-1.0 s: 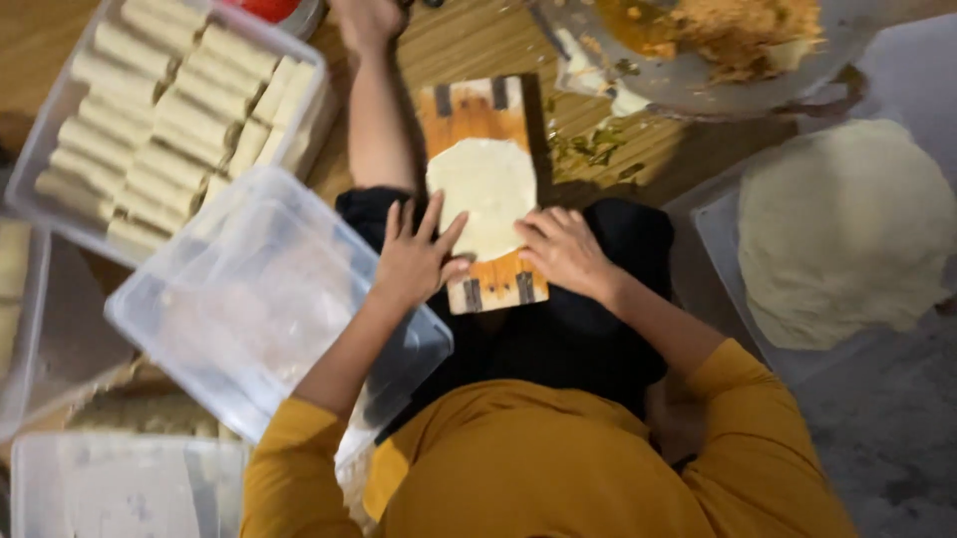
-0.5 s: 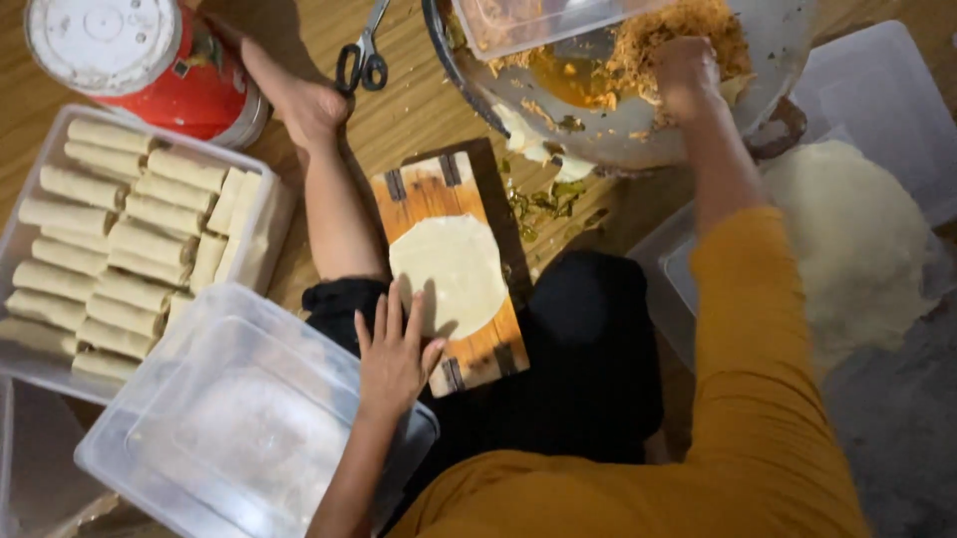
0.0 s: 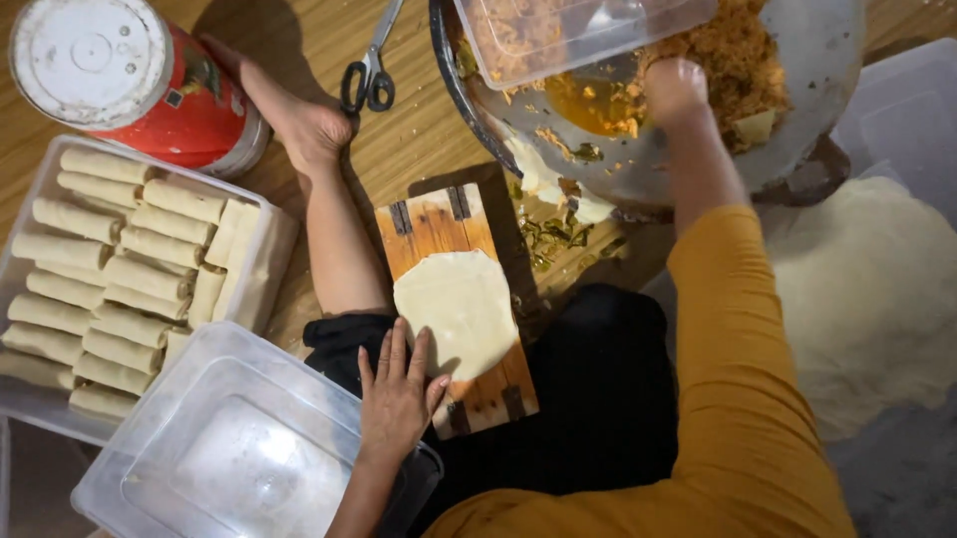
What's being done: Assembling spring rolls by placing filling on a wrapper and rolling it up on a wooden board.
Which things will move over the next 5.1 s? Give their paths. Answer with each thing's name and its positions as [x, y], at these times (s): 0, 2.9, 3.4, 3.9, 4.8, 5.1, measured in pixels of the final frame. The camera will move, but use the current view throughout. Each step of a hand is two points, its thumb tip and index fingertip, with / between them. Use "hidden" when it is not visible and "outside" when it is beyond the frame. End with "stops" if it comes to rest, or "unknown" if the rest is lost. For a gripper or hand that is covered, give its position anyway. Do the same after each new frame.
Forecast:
translucent plastic container lid: [254, 448] outside outside outside stops
portion of orange shredded filling: hidden hidden [463, 324] [437, 360] [433, 368] [432, 370]
left hand: [451, 376]/[421, 328] outside outside [319, 482]/[320, 469] [418, 392]/[415, 384] [424, 388]/[420, 380]
right hand: [668, 100]/[670, 97] [623, 132]/[626, 151] [471, 318]/[463, 316] [447, 360]/[434, 344] [461, 371]/[450, 365] [456, 366]/[441, 364]

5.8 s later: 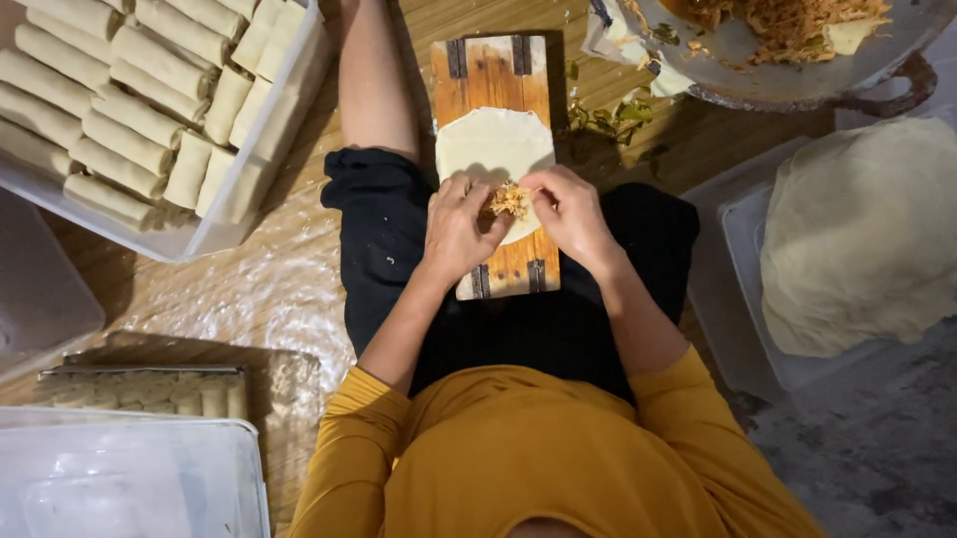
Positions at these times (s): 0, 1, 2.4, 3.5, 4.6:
portion of orange shredded filling: [508, 200] [515, 201] [492, 200] [483, 207] [507, 204]
left hand: [510, 215]/[495, 202] [506, 201]/[503, 201] [470, 212]/[469, 202] [483, 225]/[472, 211] [503, 235]/[493, 231]
right hand: [533, 195]/[521, 185] [645, 113]/[648, 100] [510, 201]/[507, 201] [490, 218]/[491, 212] [516, 237]/[524, 227]

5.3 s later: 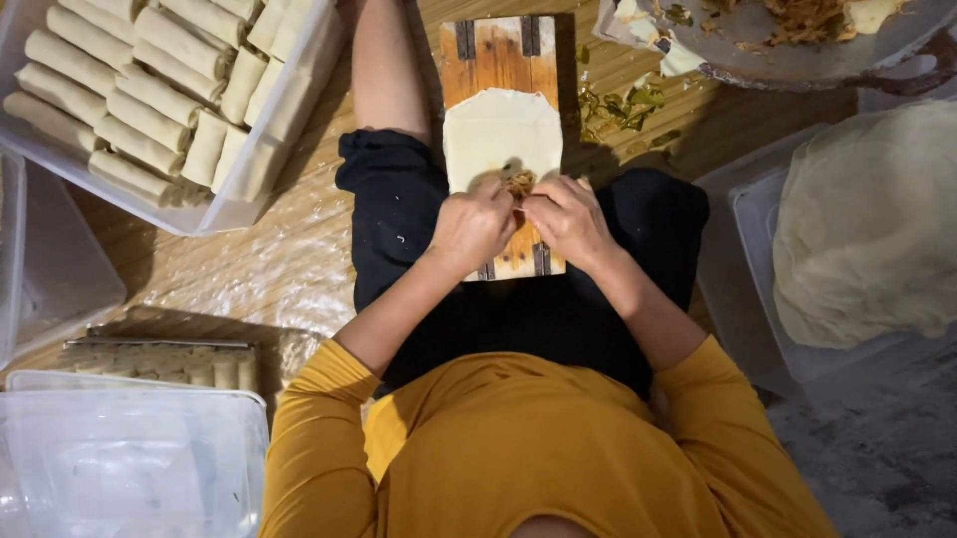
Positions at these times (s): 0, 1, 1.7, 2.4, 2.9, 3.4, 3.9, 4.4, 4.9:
round spring roll wrapper: [502, 149] [504, 148] [502, 145] [480, 151] [477, 157] [481, 157] [479, 147] stops
left hand: [511, 210]/[500, 209] [480, 173]/[476, 180] [537, 226]/[528, 177] [512, 213]/[520, 176] [509, 216]/[510, 181] [517, 224]/[501, 178] [449, 197]/[445, 194] [482, 188]/[474, 181] [486, 193]/[480, 178]
right hand: [525, 210]/[528, 205] [525, 182]/[526, 164] [548, 191]/[564, 165] [514, 260]/[550, 217] [511, 271]/[551, 221] [540, 228]/[553, 182] [460, 198]/[463, 202] [459, 143]/[467, 118] [469, 130]/[476, 95]

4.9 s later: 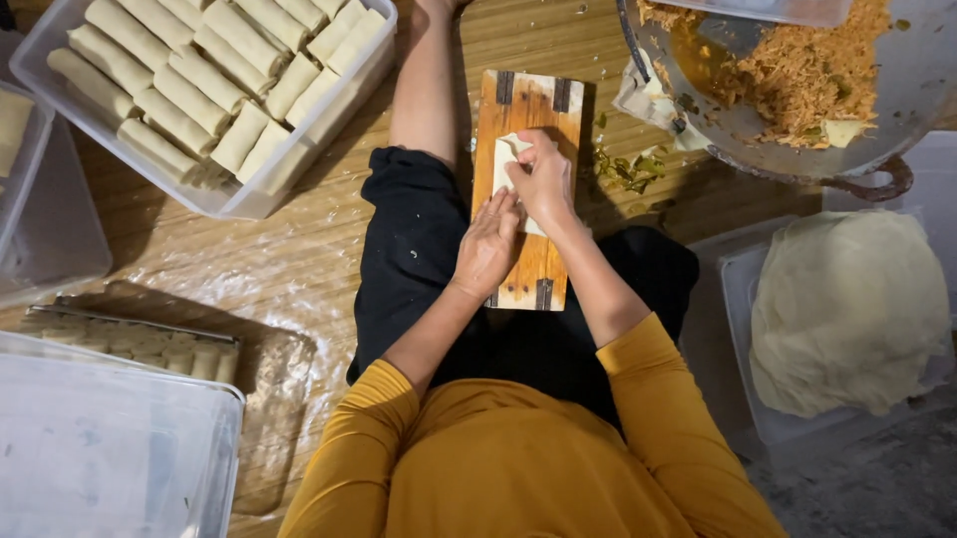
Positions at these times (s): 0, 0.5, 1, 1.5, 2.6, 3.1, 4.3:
round spring roll wrapper: [517, 181] [515, 179] [527, 179] [527, 176] [533, 165] [534, 163] [521, 163]
left hand: [518, 226]/[515, 211] [533, 222]/[521, 208] [534, 224]/[523, 213] [523, 217]/[513, 212] [521, 168]/[508, 167] [519, 174]/[520, 154] [516, 187]/[515, 129]
right hand: [508, 168]/[519, 140] [502, 147]/[513, 145] [515, 166]/[525, 163] [539, 200]/[541, 193] [553, 181]/[556, 171] [550, 179]/[554, 155] [513, 199]/[536, 145]

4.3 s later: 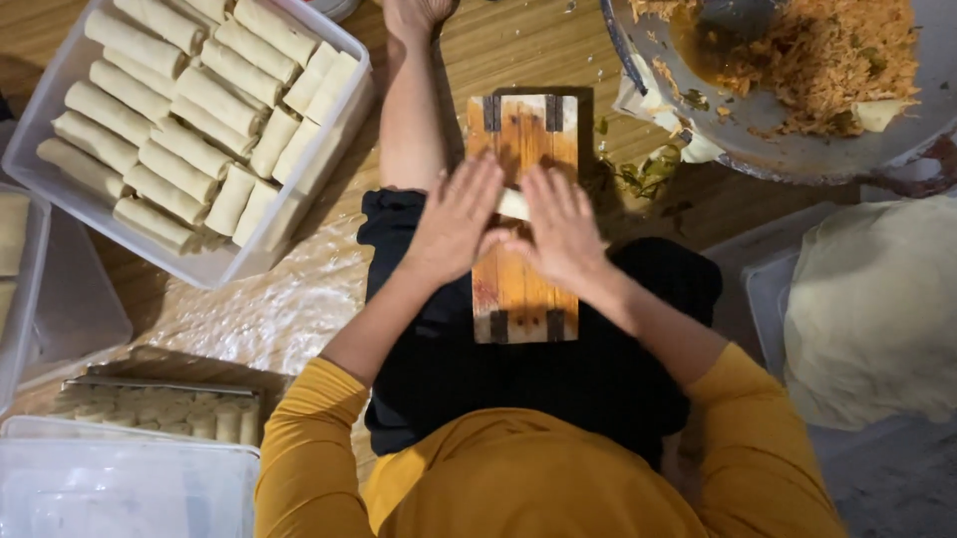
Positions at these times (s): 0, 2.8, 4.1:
hinged wooden board: [523, 218] [554, 196] [563, 225]
right hand: [508, 240]/[525, 180] [622, 277]/[618, 271] [885, 267]/[903, 270]

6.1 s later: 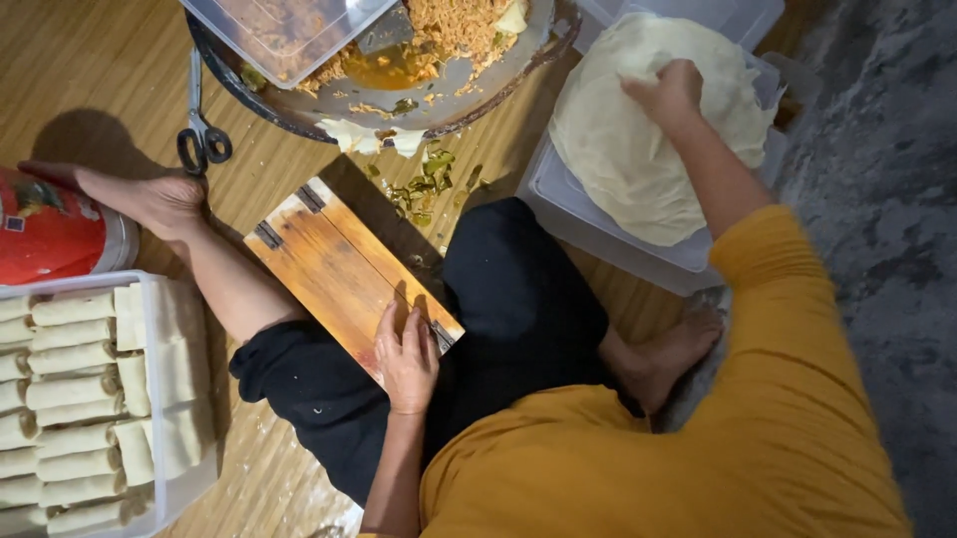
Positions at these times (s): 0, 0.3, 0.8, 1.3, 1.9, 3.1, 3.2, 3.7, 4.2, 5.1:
round spring roll wrapper: [658, 117] [673, 107] [778, 92] [647, 178] [386, 348] [383, 377] [389, 382] [398, 421] [369, 377] [312, 275]
left hand: [424, 327]/[415, 308] [424, 329]/[415, 308] [420, 325]/[411, 305] [461, 288]/[461, 271] [320, 298]/[346, 287] [214, 430]/[325, 372] [233, 410]/[342, 372] [354, 394]/[394, 379] [350, 401]/[341, 393] [306, 311]/[303, 295]
right hand: [633, 83]/[658, 93] [693, 67]/[708, 73] [850, 44]/[878, 43] unknown

